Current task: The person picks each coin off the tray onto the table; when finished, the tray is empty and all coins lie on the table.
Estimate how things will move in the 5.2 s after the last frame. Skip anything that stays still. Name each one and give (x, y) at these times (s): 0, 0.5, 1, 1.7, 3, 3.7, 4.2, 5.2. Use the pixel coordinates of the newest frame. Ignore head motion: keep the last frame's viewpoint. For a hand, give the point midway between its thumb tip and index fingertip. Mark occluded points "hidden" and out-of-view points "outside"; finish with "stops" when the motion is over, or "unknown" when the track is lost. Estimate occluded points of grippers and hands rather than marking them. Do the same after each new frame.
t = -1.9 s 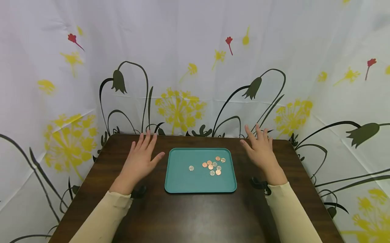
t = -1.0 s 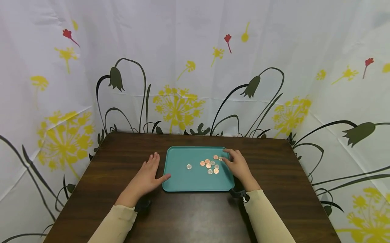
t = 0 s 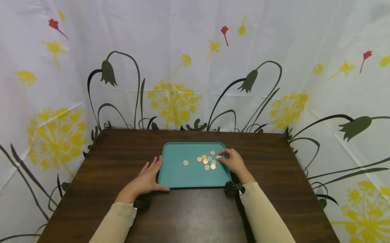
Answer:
silver coin: (219, 157) (220, 157) (223, 153) (235, 142) stops
copper coin: (213, 167) (213, 167) (213, 167) (213, 167) (213, 167) (212, 165) (214, 164) (243, 143)
right hand: (210, 156) (213, 156) (216, 154) (228, 142) (221, 146) (203, 164) (206, 165) (235, 143)

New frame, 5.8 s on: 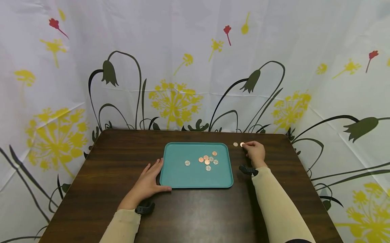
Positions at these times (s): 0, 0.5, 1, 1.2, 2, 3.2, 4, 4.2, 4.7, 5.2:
silver coin: (216, 162) (216, 162) (216, 162) (216, 162) (216, 162) (235, 150) (249, 144) stops
right hand: (235, 144) (236, 144) (230, 147) (218, 151) (207, 162) (229, 148) (241, 143) (241, 143) (241, 143) (253, 145)

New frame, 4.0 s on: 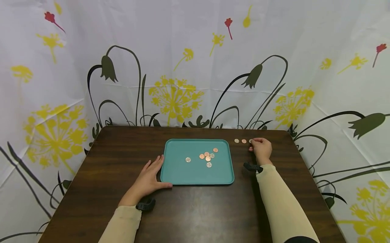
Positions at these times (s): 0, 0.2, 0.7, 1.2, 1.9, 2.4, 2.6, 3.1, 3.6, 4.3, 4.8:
copper coin: (207, 154) (207, 154) (207, 154) (207, 154) (207, 154) (207, 154) (207, 154) (208, 160) (209, 162) (260, 145) (257, 143)
copper coin: (208, 159) (208, 159) (208, 159) (208, 159) (208, 159) (207, 160) (207, 161) (206, 167) stops
right hand: (243, 140) (242, 140) (242, 140) (255, 142) (206, 153) (199, 160) (199, 160) (200, 158) (202, 161) (250, 145) (250, 143)

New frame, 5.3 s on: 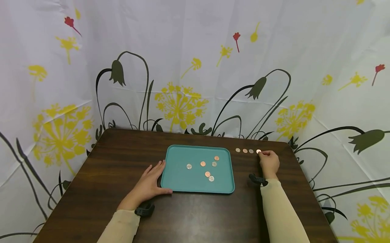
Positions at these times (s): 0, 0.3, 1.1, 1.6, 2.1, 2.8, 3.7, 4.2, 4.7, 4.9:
copper coin: (208, 174) (208, 174) (208, 174) (208, 174) (207, 174) (211, 171) (243, 159) (239, 160) (238, 157) (238, 156)
right hand: (252, 152) (251, 152) (255, 154) (209, 164) (200, 171) (204, 168) (235, 157) (233, 158) (231, 157) (229, 157)

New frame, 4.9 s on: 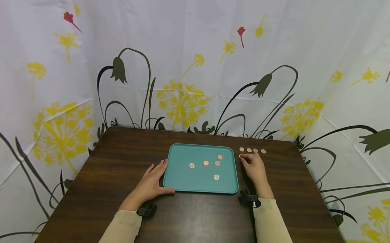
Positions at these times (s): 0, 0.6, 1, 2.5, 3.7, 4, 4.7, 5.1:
silver coin: (216, 177) (216, 177) (216, 178) (250, 158) stops
right hand: (232, 157) (210, 178) (208, 178) (243, 156) (243, 156) (242, 156) (216, 154) (213, 160)

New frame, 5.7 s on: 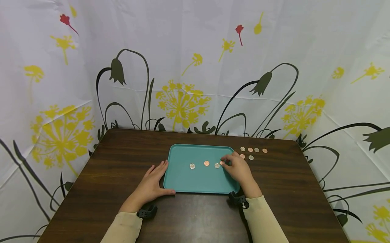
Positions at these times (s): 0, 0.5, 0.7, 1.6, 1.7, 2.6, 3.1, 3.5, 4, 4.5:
copper coin: (222, 163) (223, 163) (224, 162) (262, 158) (261, 158) (259, 158) stops
right hand: (213, 161) (215, 164) (216, 162) (254, 155) (253, 156) (251, 157) (249, 156) (249, 157) (230, 154) (208, 163)

